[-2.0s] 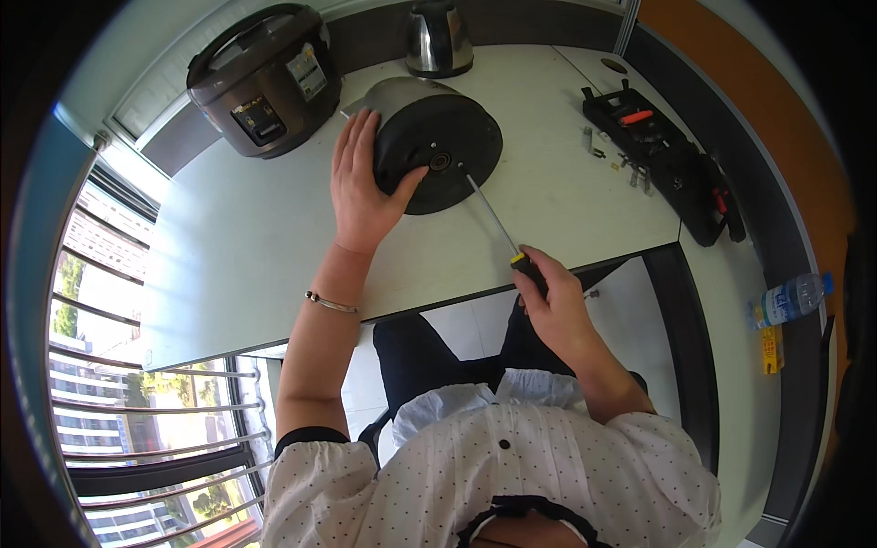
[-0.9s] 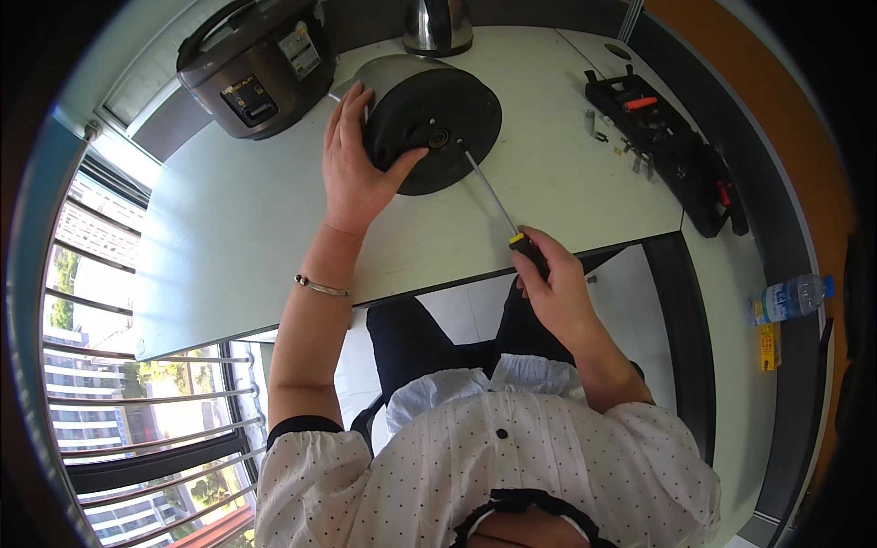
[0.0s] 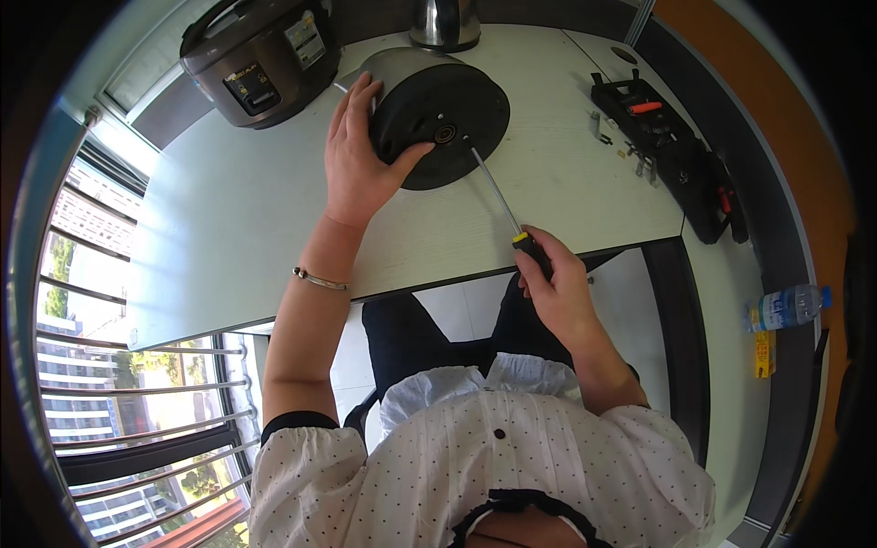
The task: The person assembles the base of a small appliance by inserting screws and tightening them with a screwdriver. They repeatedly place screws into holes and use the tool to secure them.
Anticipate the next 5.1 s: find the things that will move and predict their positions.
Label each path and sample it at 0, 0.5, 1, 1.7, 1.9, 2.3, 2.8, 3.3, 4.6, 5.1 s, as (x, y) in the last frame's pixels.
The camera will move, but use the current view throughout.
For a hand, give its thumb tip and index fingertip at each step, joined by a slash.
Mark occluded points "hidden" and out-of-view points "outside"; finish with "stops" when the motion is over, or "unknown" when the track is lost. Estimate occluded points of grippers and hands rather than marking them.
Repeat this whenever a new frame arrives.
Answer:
steel kettle with black base: (433, 116) (434, 116) (433, 116) (440, 119) (433, 118) (425, 117) (425, 118) (422, 118) (440, 136) (424, 116)
black and yellow screwdriver: (521, 237) (522, 238) (521, 238) (533, 232) (537, 227) (541, 219) (540, 218) (545, 225) (599, 271) (568, 265)
left hand: (429, 144)/(378, 85) (430, 143)/(380, 83) (427, 144)/(381, 86) (429, 138)/(386, 80) (429, 137)/(385, 77) (428, 131)/(381, 74) (426, 132)/(386, 73) (420, 131)/(390, 68) (412, 131)/(373, 70) (414, 137)/(377, 77)
right hand: (517, 258)/(521, 235) (517, 257)/(517, 236) (536, 243)/(513, 239) (550, 232)/(514, 226) (552, 229)/(517, 223) (556, 224)/(519, 214) (556, 221)/(517, 212) (566, 230)/(522, 222) (624, 282)/(579, 265) (565, 286)/(553, 260)

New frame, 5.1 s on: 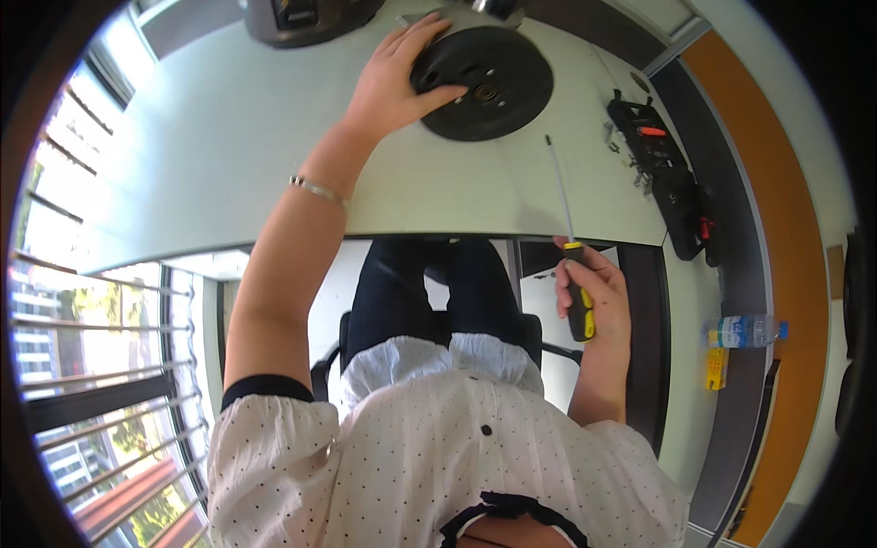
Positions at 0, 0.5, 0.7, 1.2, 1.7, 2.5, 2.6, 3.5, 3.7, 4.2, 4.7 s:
black and yellow screwdriver: (573, 245) (530, 214) (525, 215) (524, 217) (524, 214) (525, 215) (526, 214) (561, 220) (581, 198) (576, 136) (575, 131)
left hand: (460, 90)/(447, 24) (457, 94)/(446, 29) (458, 95)/(447, 28) (460, 96)/(448, 29) (458, 95)/(447, 29) (460, 97)/(451, 29) (460, 98)/(450, 31) (450, 93)/(443, 27) (443, 93)/(437, 26) (424, 104)/(401, 36) (362, 132)/(350, 117)
right hand: (569, 263)/(558, 238) (522, 231)/(521, 206) (518, 230)/(514, 209) (517, 234)/(515, 208) (518, 231)/(514, 207) (521, 229)/(513, 209) (527, 226)/(512, 208) (558, 234)/(549, 210) (569, 216)/(577, 190) (572, 162)/(577, 133) (568, 147)/(562, 132)

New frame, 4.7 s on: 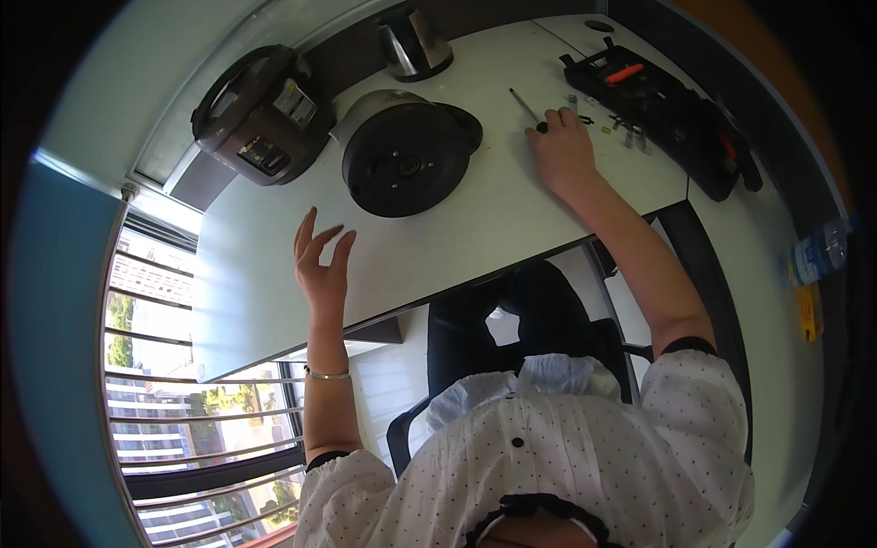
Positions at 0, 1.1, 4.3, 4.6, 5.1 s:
left hand: (352, 237)/(339, 229) (252, 306)/(230, 320) (315, 186)/(309, 172) stops

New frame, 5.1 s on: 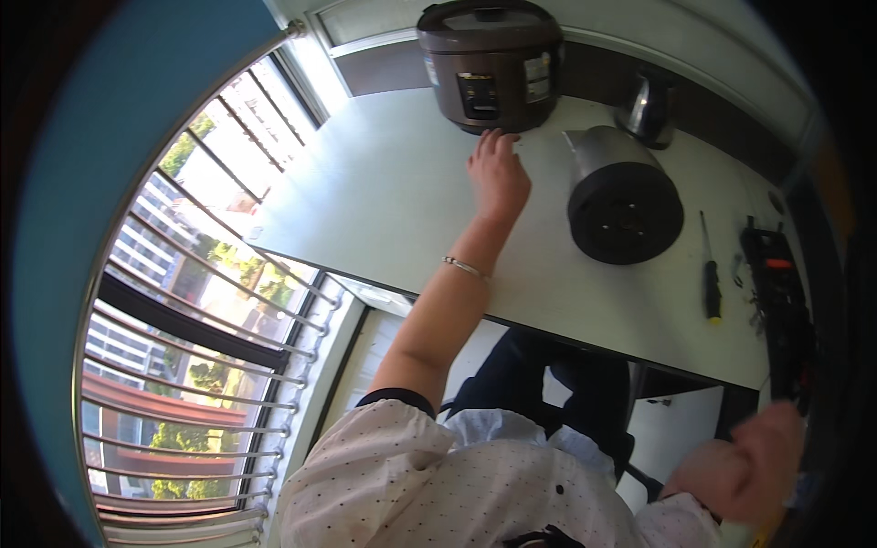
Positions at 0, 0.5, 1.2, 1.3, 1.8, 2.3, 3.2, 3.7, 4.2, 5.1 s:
black and yellow screwdriver: (710, 266) (710, 265) (710, 263) (715, 261) (711, 319) (650, 343) (646, 338) stops
left hand: (514, 159)/(514, 139) (521, 160)/(520, 139) (560, 162)/(551, 137) (564, 166)/(557, 137) (605, 213)/(589, 153) stops
right hand: (735, 450)/(740, 454) (710, 304)/(714, 285) (708, 286)/(717, 264) (711, 285)/(722, 265) (697, 356)/(706, 328) (634, 378)/(652, 349) (630, 374)/(647, 344) (636, 373)/(649, 343) (648, 370)/(636, 344) (660, 375)/(643, 336)

